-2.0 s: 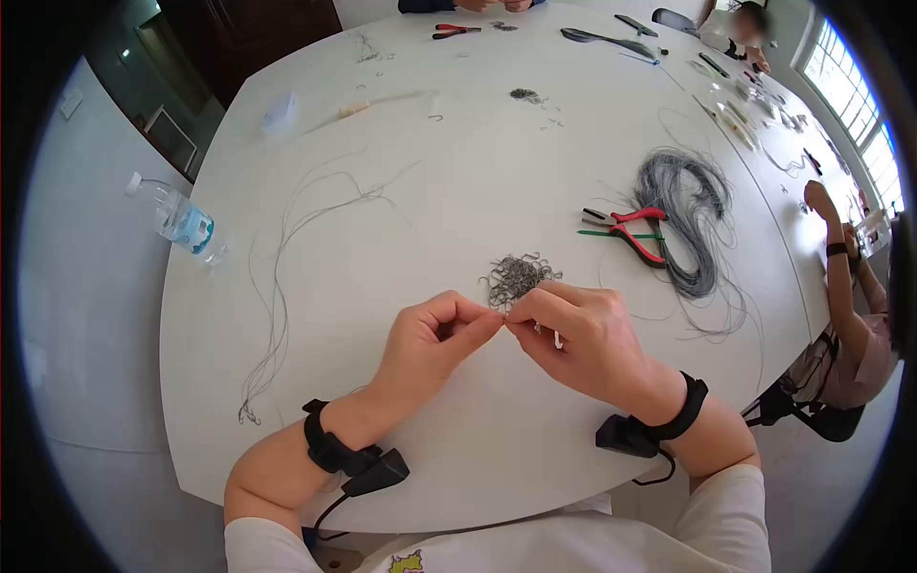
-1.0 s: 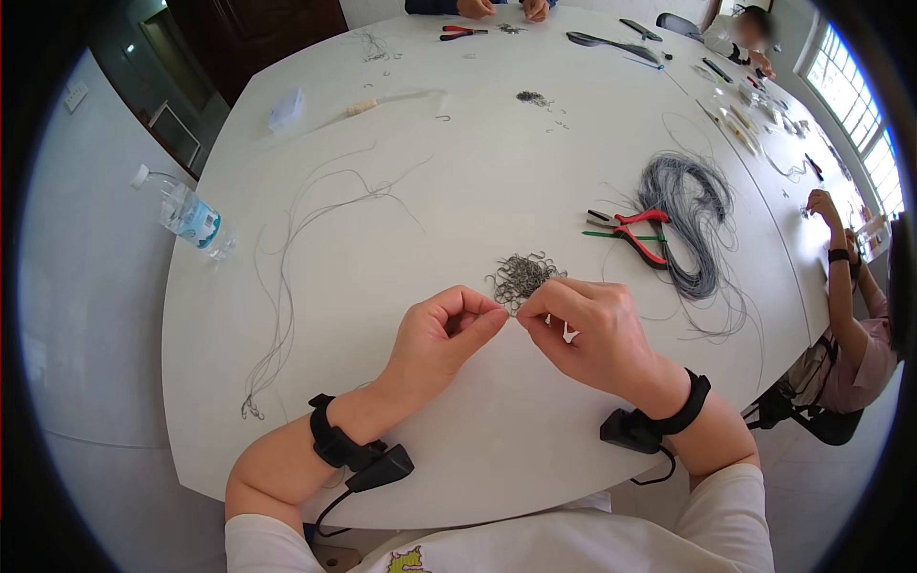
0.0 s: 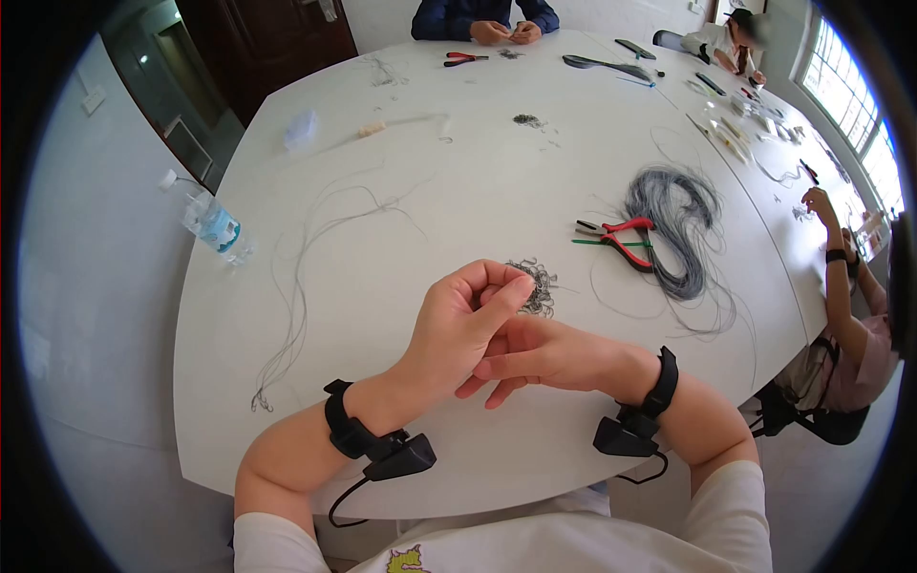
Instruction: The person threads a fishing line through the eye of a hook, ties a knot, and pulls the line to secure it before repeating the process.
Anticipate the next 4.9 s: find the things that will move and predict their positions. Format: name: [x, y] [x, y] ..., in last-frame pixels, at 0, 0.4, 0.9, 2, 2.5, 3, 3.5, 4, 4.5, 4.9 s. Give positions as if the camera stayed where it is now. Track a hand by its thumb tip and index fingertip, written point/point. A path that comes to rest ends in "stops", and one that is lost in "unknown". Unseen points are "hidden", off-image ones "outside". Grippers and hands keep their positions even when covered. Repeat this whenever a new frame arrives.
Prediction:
small metal fishing hook: [533, 281] [473, 288] [482, 320] [488, 328] [491, 330] [490, 333] [491, 332] [496, 344] [491, 333] [497, 331]
single strand of gray fishing line: [534, 282] [557, 255] [568, 279] [544, 370] [546, 371] [548, 376] [549, 376] [541, 378] [531, 374] [533, 373]
left hand: [522, 282]/[523, 291] [464, 286]/[460, 294] [472, 319]/[470, 326] [481, 330]/[475, 331] [482, 334]/[478, 330] [480, 339]/[475, 336] [481, 338]/[476, 336] [486, 346]/[480, 347] [482, 335]/[474, 338] [483, 334]/[483, 334]
right hand: [477, 366]/[453, 347] [655, 196]/[641, 220] [729, 177]/[720, 169] [519, 308]/[526, 303] [521, 304]/[525, 304] [524, 308]/[529, 305] [522, 312]/[529, 311] [515, 325]/[514, 313] [512, 322]/[515, 316] [517, 317]/[521, 312]

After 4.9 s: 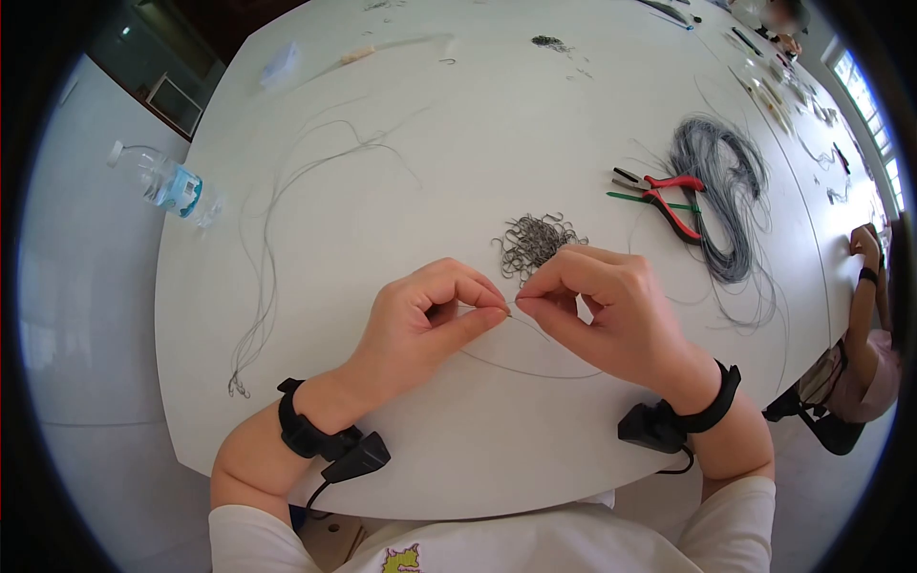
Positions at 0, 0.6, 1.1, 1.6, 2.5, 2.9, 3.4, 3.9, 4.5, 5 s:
small metal fishing hook: [509, 314] [509, 312] [500, 308] [497, 308] [504, 312] [499, 306] [500, 306] [492, 290] stops
single strand of gray fishing line: [553, 377] [552, 375] [545, 376] [539, 376] [541, 376] [534, 375] [535, 377] [544, 378] [553, 382] [542, 374]
left hand: [491, 316]/[491, 316] [493, 315]/[495, 312] [484, 310]/[478, 315] [488, 309]/[479, 316] [491, 317]/[485, 317] [486, 312]/[479, 315] [486, 311]/[481, 314] [483, 295]/[485, 301] [477, 281]/[479, 287] [479, 288]/[478, 294]
right hand: [538, 302]/[543, 296] [532, 311]/[539, 311] [527, 327]/[521, 297] [521, 318]/[540, 320] [529, 320]/[545, 320] [533, 315]/[528, 303] [534, 316]/[528, 312] [530, 315]/[523, 295] [554, 292]/[564, 282] [555, 285]/[563, 278]

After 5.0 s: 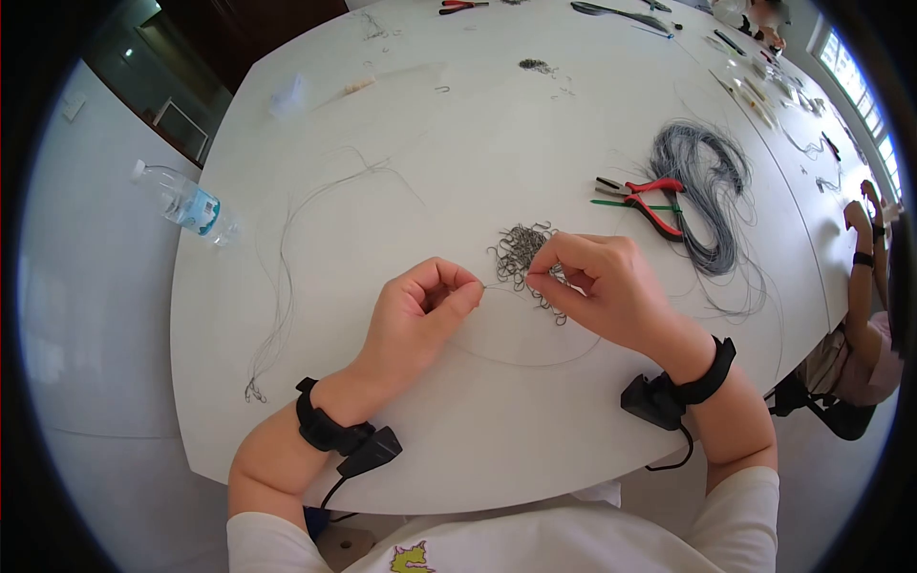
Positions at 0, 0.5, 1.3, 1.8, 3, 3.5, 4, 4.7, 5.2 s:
small metal fishing hook: [484, 286] [485, 289] [493, 300] [489, 304] [502, 337] [500, 336] [480, 297] stops
single strand of gray fishing line: [536, 364] [531, 355] [521, 356] [527, 354] [521, 374] [529, 375] [531, 389] [508, 384] [514, 379]
left hand: [475, 289]/[476, 295] [474, 291]/[471, 296] [480, 305]/[475, 306] [470, 310]/[465, 312] [481, 337]/[478, 332] [476, 339]/[482, 338] [466, 309]/[464, 304] [462, 297]/[454, 292] [459, 305]/[457, 301]
right hand: [543, 283]/[549, 276] [539, 275]/[531, 258] [521, 304]/[520, 295] [511, 291]/[519, 287] [536, 295]/[538, 298] [500, 311]/[505, 311] [508, 324]/[501, 270] [479, 333]/[487, 329] [492, 314]/[488, 313]

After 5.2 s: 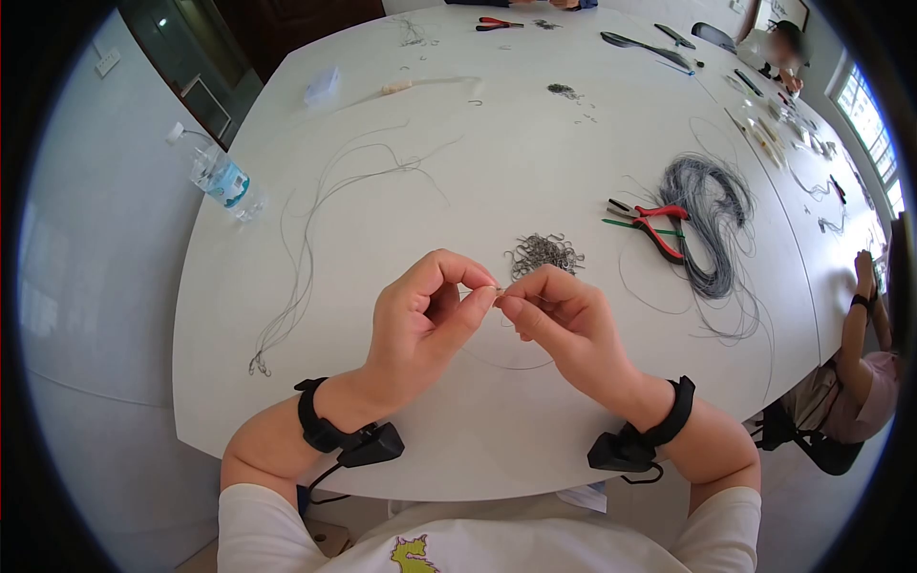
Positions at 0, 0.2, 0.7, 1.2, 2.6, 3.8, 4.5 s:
small metal fishing hook: [499, 289] [501, 292] [504, 295] [509, 305] [499, 291] [511, 316] [499, 294]
single strand of gray fishing line: [521, 368] [525, 368] [518, 365] [509, 350] [515, 298] [514, 343] [492, 313]
left hand: [478, 295]/[477, 292] [485, 297]/[482, 295] [488, 303]/[485, 300] [489, 303]/[489, 300] [477, 291]/[478, 293] [492, 315]/[499, 316] [480, 297]/[476, 301]
right hand: [508, 305]/[504, 306] [514, 296]/[508, 303] [498, 325]/[508, 331] [528, 320]/[525, 326] [513, 341]/[509, 342] [533, 311]/[533, 316] [506, 334]/[504, 333]

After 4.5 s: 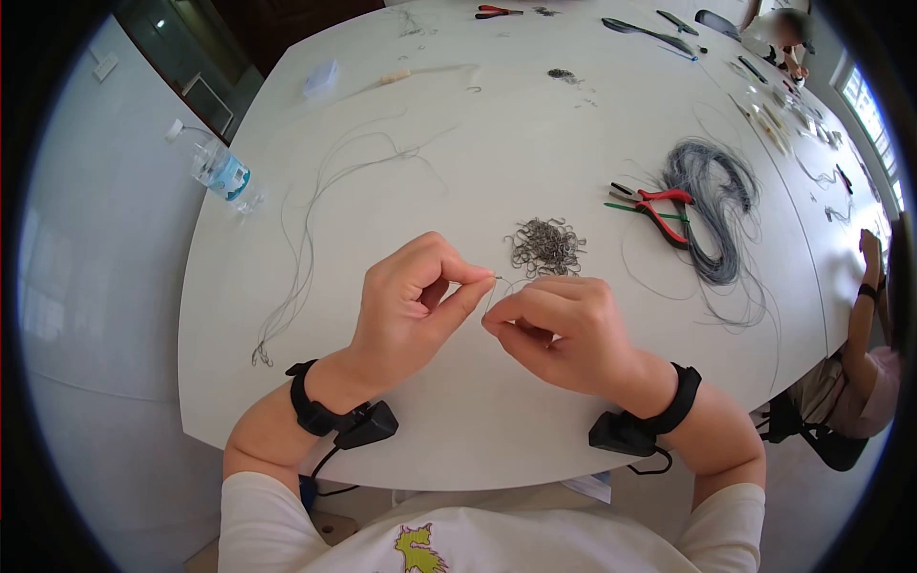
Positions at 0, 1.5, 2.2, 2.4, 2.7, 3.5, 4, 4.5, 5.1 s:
small metal fishing hook: [497, 278] [496, 272] [501, 277] [498, 272] [488, 263] [501, 293] [505, 295] [510, 294] [517, 304]
single strand of gray fishing line: [490, 298] [499, 324] [496, 330] [496, 325] [492, 279] [508, 312] [510, 307] [529, 312] [516, 288]
left hand: [478, 282]/[473, 285] [478, 279]/[474, 278] [480, 282]/[477, 284] [482, 279]/[477, 283] [470, 269]/[463, 271] [488, 301]/[484, 298] [481, 297]/[483, 291] [484, 297]/[484, 297] [489, 301]/[495, 299]
right hand: [505, 319]/[502, 318] [500, 291]/[499, 284] [513, 280]/[519, 285] [512, 282]/[516, 280] [502, 295]/[503, 293] [511, 292]/[514, 286] [526, 291]/[526, 293] [513, 287]/[517, 283] [530, 276]/[535, 273]

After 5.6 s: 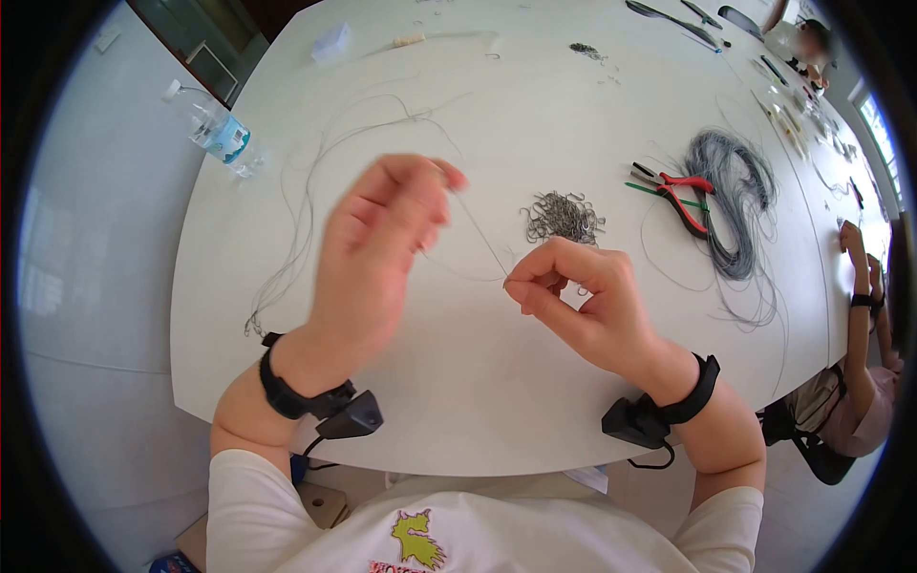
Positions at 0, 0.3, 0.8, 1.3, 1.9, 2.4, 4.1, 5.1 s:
small metal fishing hook: [437, 165] [275, 93] [358, 122] [515, 273] [515, 282] stops
single strand of gray fishing line: [484, 241] [427, 209] [447, 278] [501, 363] stops
left hand: [445, 192]/[455, 196] [263, 115]/[291, 104] [320, 134]/[356, 126] [501, 271]/[499, 273] [502, 283]/[500, 287] stops
right hand: [519, 288]/[521, 286] [520, 284]/[526, 286] [509, 343]/[510, 336] [544, 251]/[525, 270] [530, 290]/[527, 299] [526, 289]/[529, 301] [529, 284]/[527, 297] [528, 281]/[527, 296]

